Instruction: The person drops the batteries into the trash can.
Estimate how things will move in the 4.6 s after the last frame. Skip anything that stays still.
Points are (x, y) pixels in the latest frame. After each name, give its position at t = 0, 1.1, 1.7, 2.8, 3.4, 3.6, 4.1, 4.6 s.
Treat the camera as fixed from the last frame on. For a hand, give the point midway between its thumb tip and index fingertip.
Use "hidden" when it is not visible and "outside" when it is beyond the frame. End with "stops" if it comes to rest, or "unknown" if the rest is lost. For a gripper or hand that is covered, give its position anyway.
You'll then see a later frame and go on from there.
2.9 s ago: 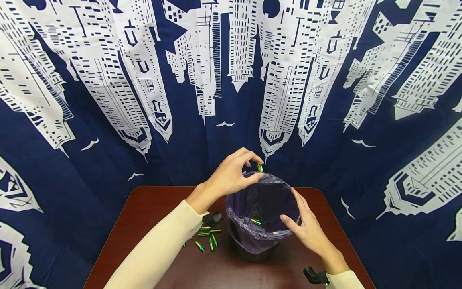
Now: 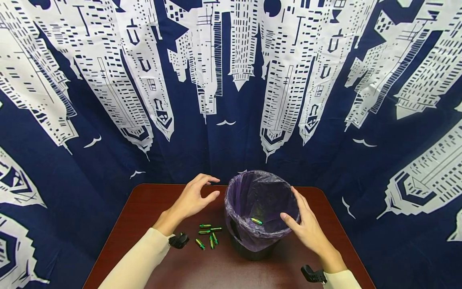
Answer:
left hand: (224, 188) (204, 208) (193, 222) (190, 237) stops

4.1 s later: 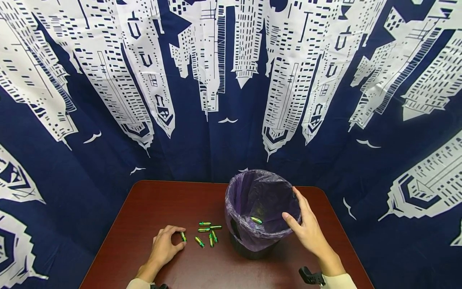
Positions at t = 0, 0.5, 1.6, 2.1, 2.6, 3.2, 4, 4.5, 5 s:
green and gold battery: (183, 237) (184, 237) (184, 238) (188, 230) (199, 216) (211, 195) (223, 182) (240, 173) (254, 169)
left hand: (191, 238) (191, 237) (191, 239) (195, 230) (206, 216) (218, 196) (231, 183) (247, 175) (262, 171)

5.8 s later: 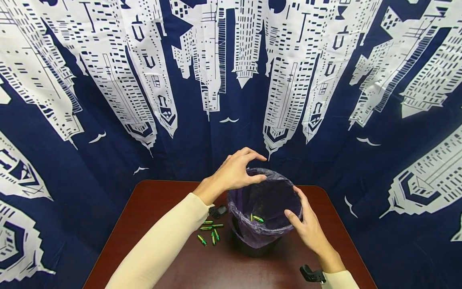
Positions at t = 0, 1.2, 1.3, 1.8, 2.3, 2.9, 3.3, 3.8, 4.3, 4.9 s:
left hand: (270, 169) (252, 176) (250, 177) (241, 182) (233, 188) (224, 196) (218, 204) (212, 214) (211, 227) (211, 237)

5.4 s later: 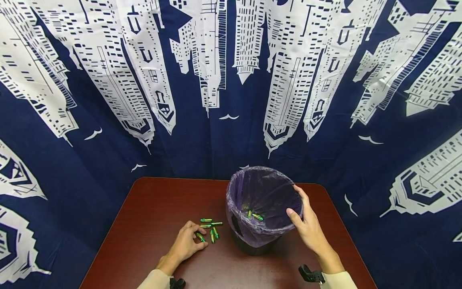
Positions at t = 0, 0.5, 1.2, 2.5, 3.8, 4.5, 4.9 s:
green and gold battery: (201, 238) (200, 238) (197, 237) (198, 234) (207, 218) (209, 210) (211, 204)
left hand: (212, 240) (211, 241) (207, 241) (207, 235) (214, 216) (218, 208) (219, 201)

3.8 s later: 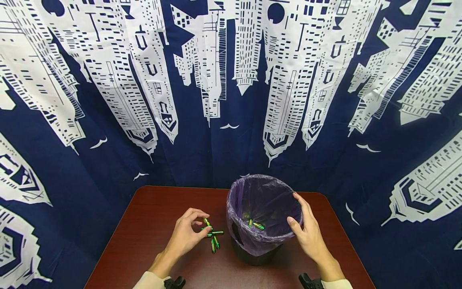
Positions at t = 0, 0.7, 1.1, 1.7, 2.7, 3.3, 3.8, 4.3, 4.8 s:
green and gold battery: (207, 222) (210, 213) (212, 207) (222, 190) (248, 172) (260, 168) (249, 222) stops
left hand: (215, 223) (218, 214) (220, 207) (229, 191) (256, 174) (267, 171) (272, 172) (260, 175) (246, 180)

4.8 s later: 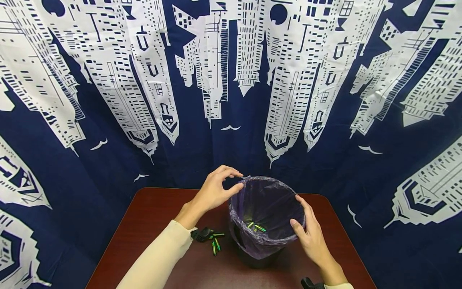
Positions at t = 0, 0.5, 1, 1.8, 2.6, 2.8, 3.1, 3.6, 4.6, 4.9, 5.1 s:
green and gold battery: (214, 248) (214, 248) (214, 248) (214, 248) (214, 248) (214, 246) (215, 247) (214, 248) (212, 246) (211, 237) (210, 227)
left hand: (248, 181) (232, 189) (220, 206) (216, 237) (221, 246) (221, 247) (222, 249) (221, 251) (219, 248) (218, 238) (217, 228)

